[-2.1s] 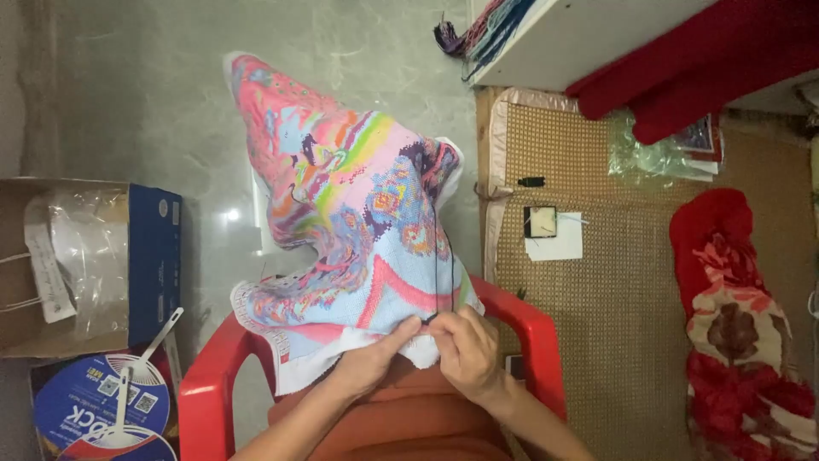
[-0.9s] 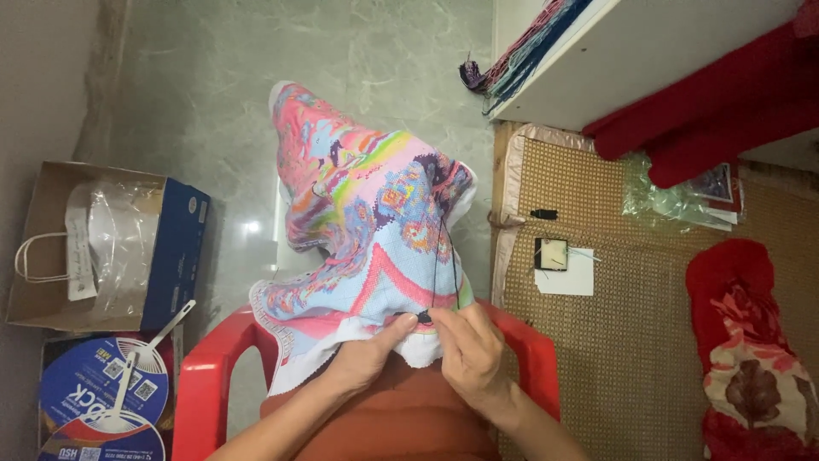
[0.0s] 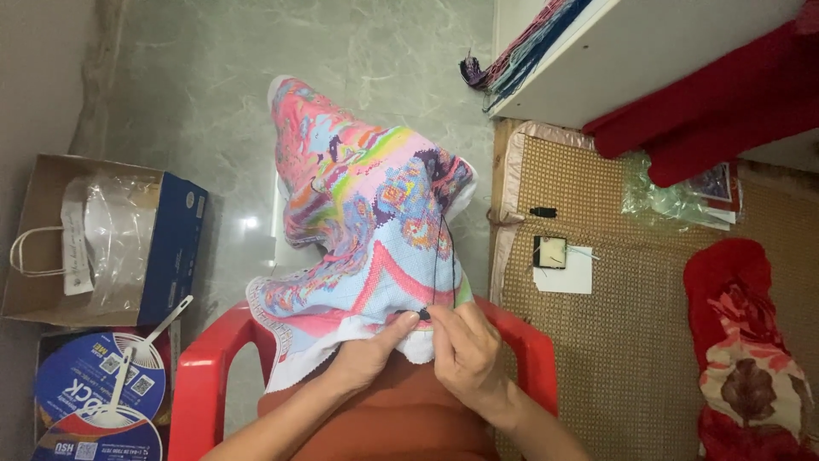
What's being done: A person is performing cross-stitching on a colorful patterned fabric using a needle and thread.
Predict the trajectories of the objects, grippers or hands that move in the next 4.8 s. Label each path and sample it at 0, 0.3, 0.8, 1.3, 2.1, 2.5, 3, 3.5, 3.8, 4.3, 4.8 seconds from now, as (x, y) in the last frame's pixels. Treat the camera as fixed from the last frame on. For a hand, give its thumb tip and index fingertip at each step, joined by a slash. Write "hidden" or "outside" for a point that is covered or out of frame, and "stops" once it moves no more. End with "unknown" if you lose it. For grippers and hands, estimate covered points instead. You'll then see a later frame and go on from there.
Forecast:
needle with black thread: (429, 311) (427, 311) (423, 307) (420, 306) (419, 308) (422, 319) (430, 333) (758, 10) (440, 326) (431, 325) (428, 325)
left hand: (413, 313)/(413, 310) (416, 316)/(413, 325) (411, 310)/(417, 303) (411, 311)/(422, 304) (412, 313)/(421, 296) (421, 326)/(421, 316) (428, 334)/(433, 326) (424, 338)/(429, 323) (424, 338)/(428, 318) (424, 335)/(422, 332) (422, 334)/(415, 336)
right hand: (442, 312)/(432, 307) (446, 315)/(432, 307) (435, 309)/(425, 308) (428, 307)/(418, 306) (426, 309)/(418, 306) (430, 324)/(426, 312) (455, 320)/(446, 310) outside (462, 325)/(447, 322) (441, 329)/(433, 324) (440, 329)/(432, 325)

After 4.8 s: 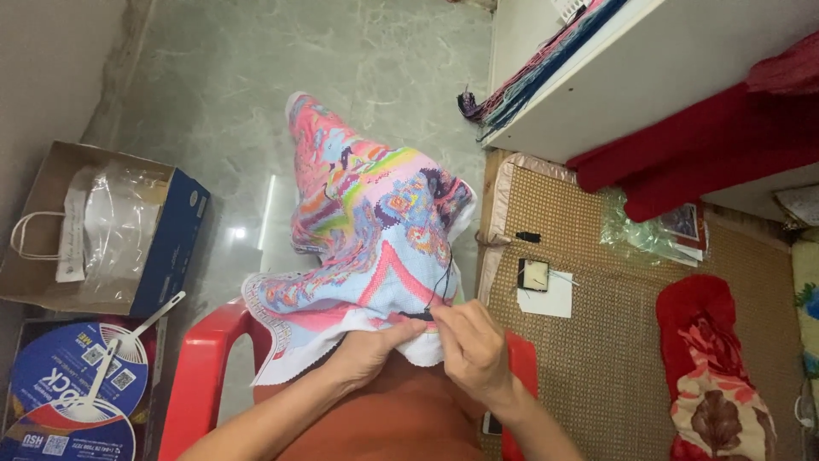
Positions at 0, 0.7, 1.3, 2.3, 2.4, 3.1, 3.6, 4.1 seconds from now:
left hand: (423, 322)/(416, 325) (424, 323)/(423, 318) (423, 322)/(420, 320) (421, 324)/(412, 326) (421, 324)/(406, 328) (421, 323)/(413, 319) (415, 312)/(419, 301) (414, 313)/(422, 307)

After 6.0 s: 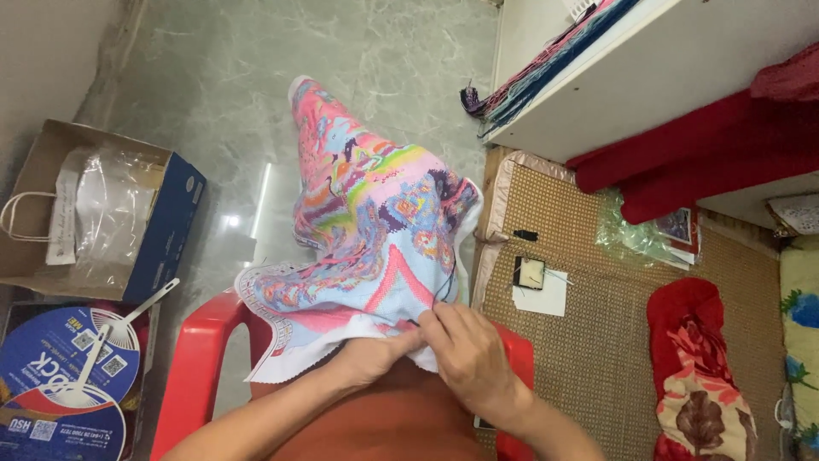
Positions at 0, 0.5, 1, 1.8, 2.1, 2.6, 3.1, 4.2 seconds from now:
needle with black thread: (421, 323) (489, 343) outside (441, 326) (454, 317) (439, 321) stops
left hand: (414, 332)/(422, 322) (452, 346)/(457, 339) (441, 341)/(445, 333) (433, 332)/(436, 330) (429, 325)/(429, 312) (429, 329)/(426, 329) (429, 325)/(426, 323) (427, 322)/(427, 314)
right hand: (406, 326)/(425, 321) (590, 364)/(542, 342) outside/(811, 100) (449, 329)/(444, 323) (470, 322)/(460, 317) (448, 324)/(444, 317) (449, 328)/(443, 323) (449, 324)/(440, 324)

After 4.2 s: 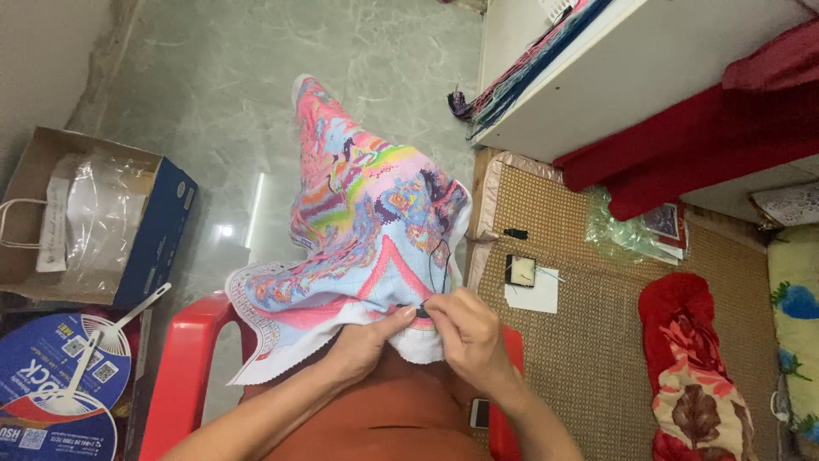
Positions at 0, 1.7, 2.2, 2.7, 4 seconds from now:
needle with black thread: (424, 307) (426, 347) (437, 357) (448, 367) (436, 322)
left hand: (413, 309)/(413, 303) (426, 333)/(428, 316) (436, 334)/(441, 321) (433, 333)/(439, 332) (429, 329)/(423, 331)
right hand: (434, 309)/(425, 309) (439, 366)/(433, 358) (670, 426)/(656, 433) (473, 372)/(458, 358) (439, 329)/(441, 318)

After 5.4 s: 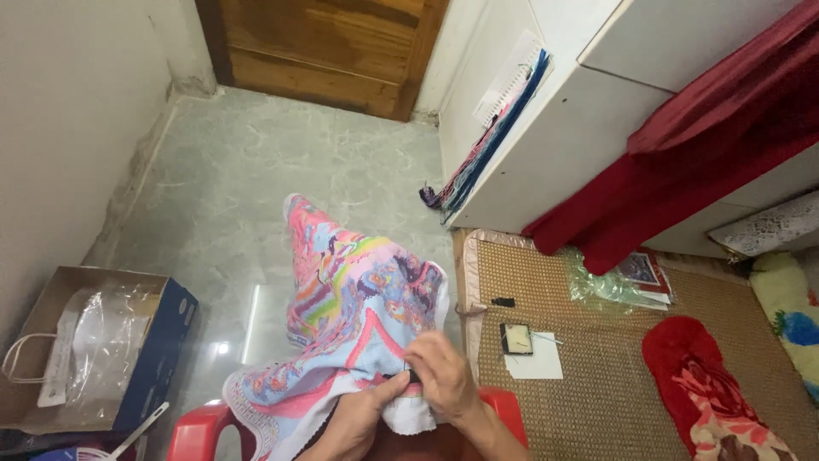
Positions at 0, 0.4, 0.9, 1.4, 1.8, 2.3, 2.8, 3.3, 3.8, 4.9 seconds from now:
needle with black thread: (407, 359) (437, 378) (422, 377) (416, 368) stops
left hand: (407, 375)/(404, 351) (409, 374)/(405, 360) (412, 380)/(406, 378) (405, 375)/(407, 374) (404, 375)/(404, 375) (404, 379)/(399, 387) (403, 373)/(408, 371) (403, 375)/(410, 372) (406, 376)/(411, 377) (413, 388)/(415, 387)
right hand: (410, 357)/(408, 355) (451, 386)/(445, 376) (435, 381)/(427, 374) (425, 373)/(419, 365) (425, 373)/(417, 366) (428, 373)/(414, 367) (423, 371)/(413, 364) (420, 370)/(411, 367) (421, 375)/(412, 372) (420, 373)/(414, 365)

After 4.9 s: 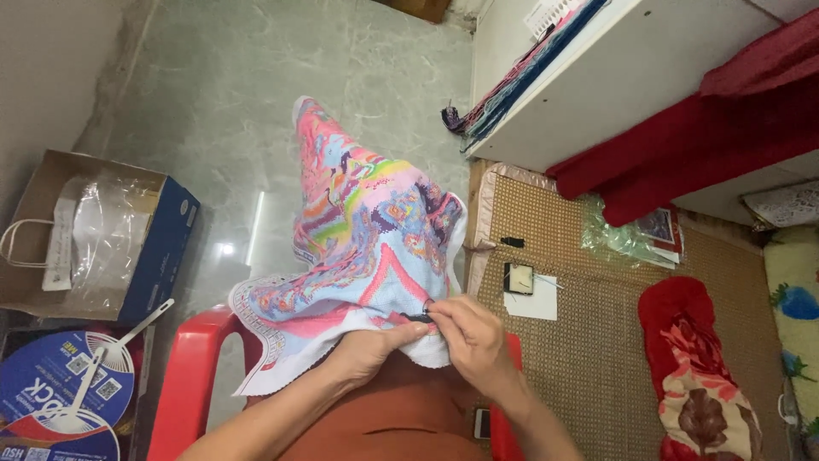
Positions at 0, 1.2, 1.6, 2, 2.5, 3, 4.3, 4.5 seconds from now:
needle with black thread: (429, 310) hidden (436, 321) (436, 320) (434, 320) (435, 317) (425, 355) (595, 397)
right hand: (434, 316)/(428, 306) (740, 432)/(748, 448) (449, 329)/(440, 318) (450, 326)/(439, 317) (447, 326)/(437, 318) (447, 321)/(435, 315) (455, 378)/(449, 377) (689, 408)/(685, 411)

